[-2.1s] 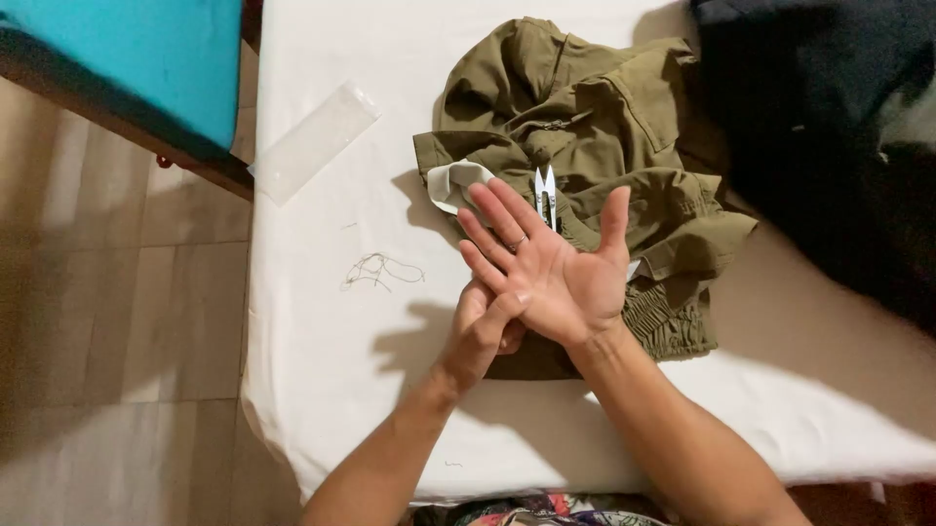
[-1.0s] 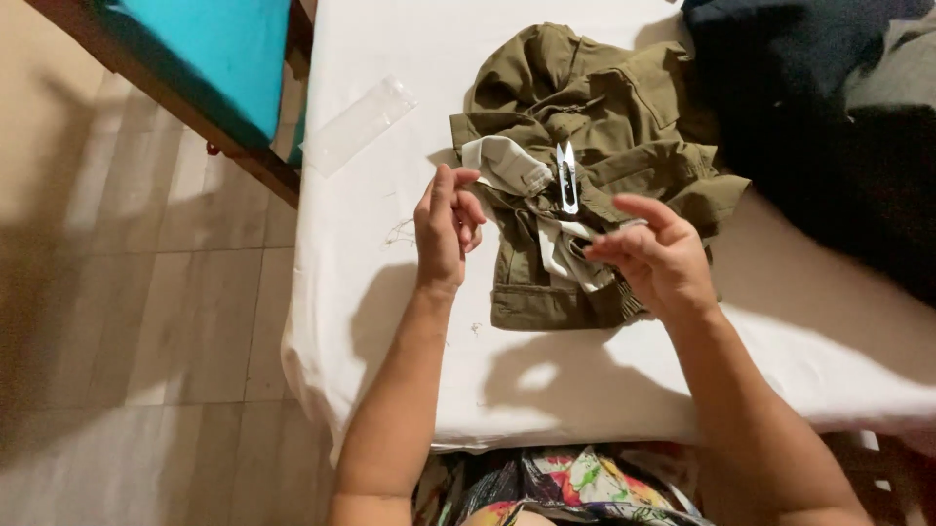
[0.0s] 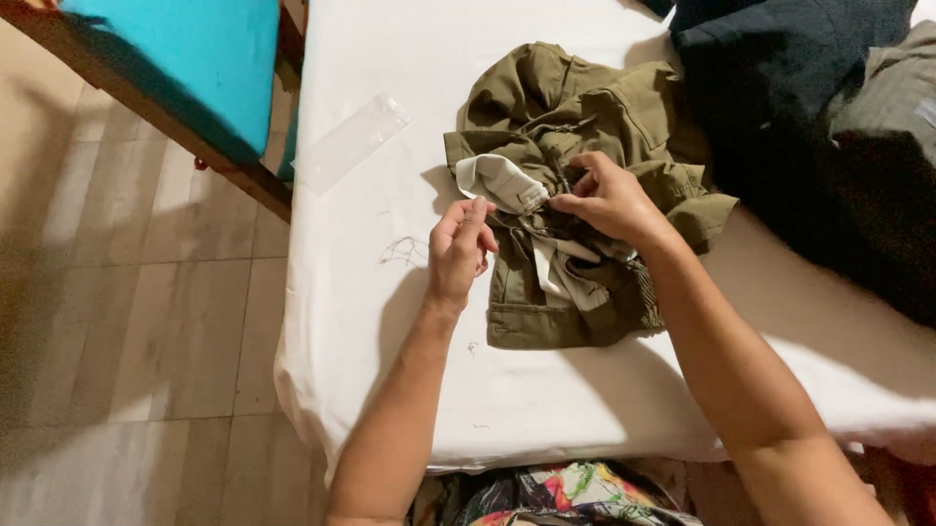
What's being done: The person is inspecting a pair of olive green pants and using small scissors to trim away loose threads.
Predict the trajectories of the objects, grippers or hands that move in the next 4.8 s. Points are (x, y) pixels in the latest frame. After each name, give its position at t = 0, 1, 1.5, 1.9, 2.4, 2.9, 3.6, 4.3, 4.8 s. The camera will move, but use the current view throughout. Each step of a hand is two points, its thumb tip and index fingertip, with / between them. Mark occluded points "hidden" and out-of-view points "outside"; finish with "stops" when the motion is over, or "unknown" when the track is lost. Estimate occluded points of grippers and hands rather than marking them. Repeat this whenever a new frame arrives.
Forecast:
olive green pants: (579, 205) (586, 186) (594, 175) (586, 177) (586, 177) (586, 177) (586, 177) (586, 177) (597, 171)
small thread snips: (565, 181) (621, 173) (631, 167) (630, 185) (621, 184) (620, 185) (618, 193) (616, 193) (645, 175)
left hand: (481, 199)/(494, 209) (546, 169)/(533, 170) (535, 192)/(525, 194) (569, 170)/(578, 132) (577, 169)/(581, 146) (574, 171)/(579, 154) (568, 185)/(576, 173) (570, 186)/(573, 177) (507, 157)/(512, 139)
right hand: (557, 205)/(576, 165) (620, 147)/(609, 148) (637, 135)/(625, 137) (625, 154)/(617, 154) (630, 135)/(599, 154) (645, 129)/(602, 155) (641, 137)/(596, 165) (643, 135)/(595, 166) (631, 153)/(616, 156)

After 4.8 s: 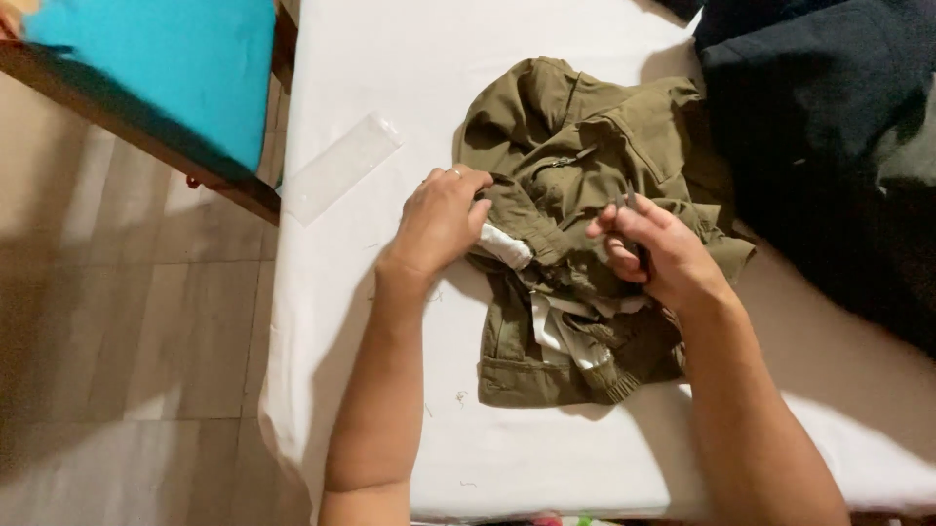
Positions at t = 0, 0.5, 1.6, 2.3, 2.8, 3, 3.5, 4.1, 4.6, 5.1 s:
small thread snips: (636, 234) (637, 263) (719, 195) (633, 250) (651, 216) (652, 228) (609, 248) (553, 244) stops
left hand: (487, 207)/(494, 185) (455, 214)/(456, 173) (511, 286)/(501, 276) (547, 282)/(562, 215) (513, 270)/(528, 215) (535, 263)/(553, 230) (551, 237)/(544, 239) (537, 214)/(541, 216) stops
right hand: (621, 210)/(605, 211) (595, 305)/(610, 277) (678, 181)/(690, 173) (582, 237)/(589, 239) (645, 191)/(612, 205) (694, 190)/(625, 202) (613, 210)/(574, 235) (558, 250)/(553, 263) (554, 248)/(549, 260) (553, 244)/(549, 256)

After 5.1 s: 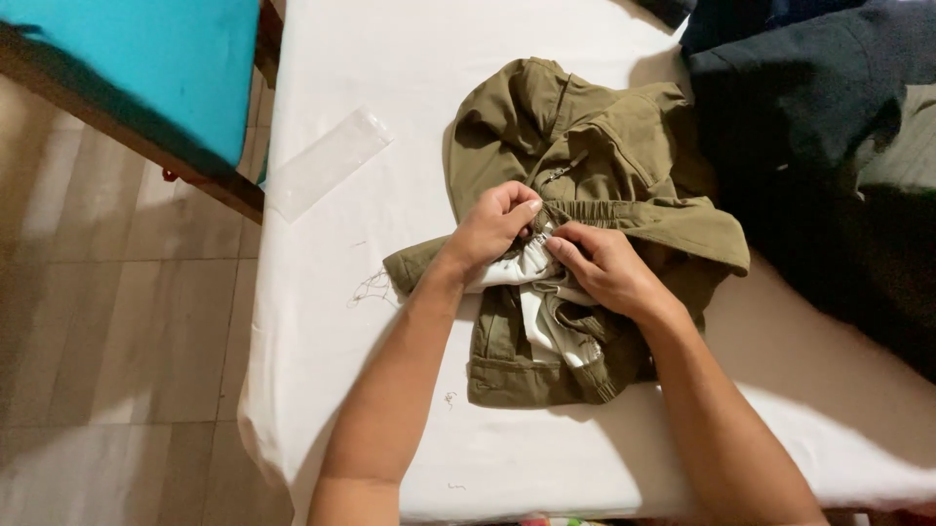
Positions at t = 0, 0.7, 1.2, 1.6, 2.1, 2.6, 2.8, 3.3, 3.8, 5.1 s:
right hand: (555, 238)/(550, 250) (552, 236)/(548, 251) (555, 234)/(549, 250) (553, 238)/(546, 250) (552, 236)/(546, 250) (565, 233)/(554, 243) (567, 209)/(543, 227) (544, 236)/(538, 254) stops

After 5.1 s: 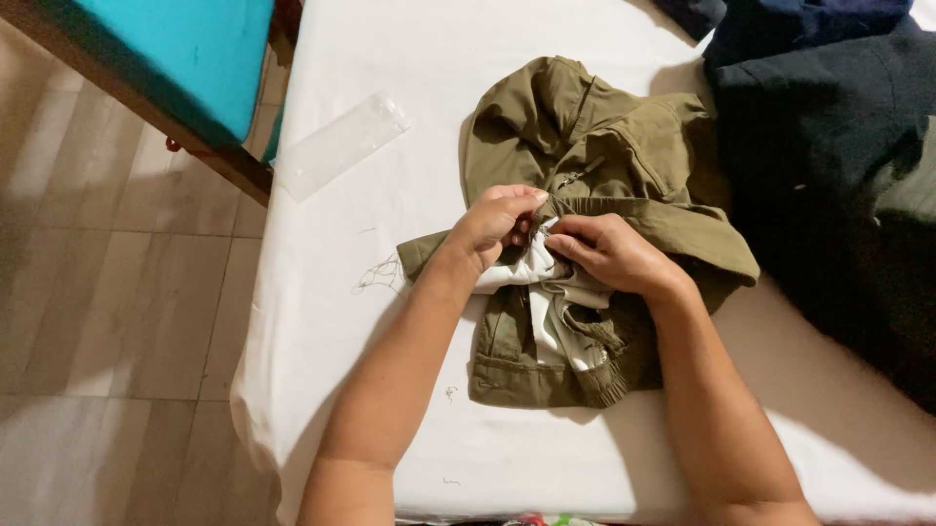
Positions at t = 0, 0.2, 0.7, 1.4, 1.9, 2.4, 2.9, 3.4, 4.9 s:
left hand: (543, 198)/(547, 202) (544, 196)/(546, 201) (544, 196)/(546, 201) (551, 213)/(538, 207) (550, 229)/(540, 231) (536, 203)/(538, 204) (540, 204)/(542, 206) (541, 204)/(542, 207) (538, 195)/(538, 200)
right hand: (551, 240)/(549, 249) (554, 239)/(554, 255) (550, 237)/(548, 247) (576, 224)/(566, 244) (554, 248)/(544, 253) (556, 229)/(547, 250) (549, 227)/(546, 247) (550, 225)/(548, 246) (549, 225)/(544, 231)

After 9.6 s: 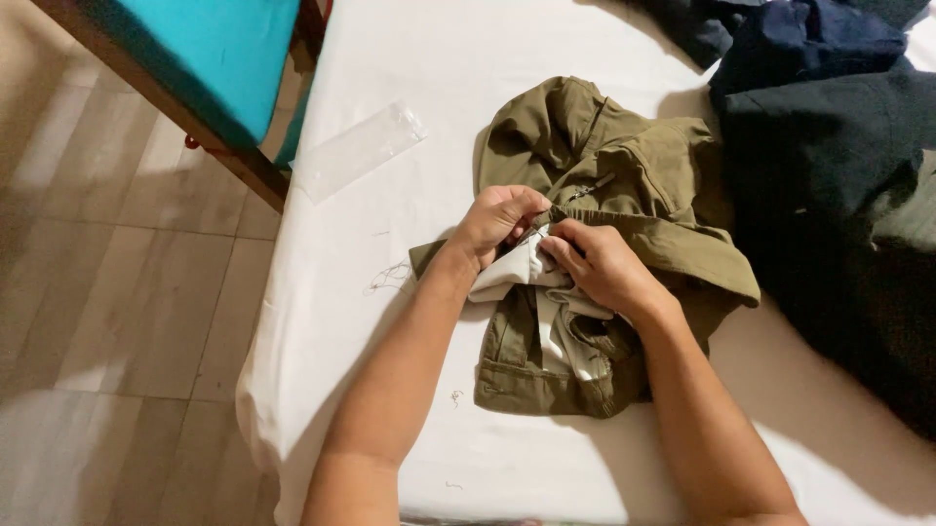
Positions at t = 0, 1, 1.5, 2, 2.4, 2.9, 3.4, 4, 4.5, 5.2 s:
left hand: (544, 202)/(545, 206) (548, 205)/(548, 209) (548, 204)/(550, 209) (543, 218)/(535, 215) (526, 225)/(526, 223) (538, 218)/(542, 222) (526, 213)/(528, 217) stops
right hand: (549, 235)/(549, 251) (552, 237)/(547, 255) (547, 243)/(545, 250) (542, 257)/(546, 251) (540, 257)/(543, 251) (552, 261)/(556, 255) (543, 231)/(532, 248) (538, 234)/(528, 256) stops

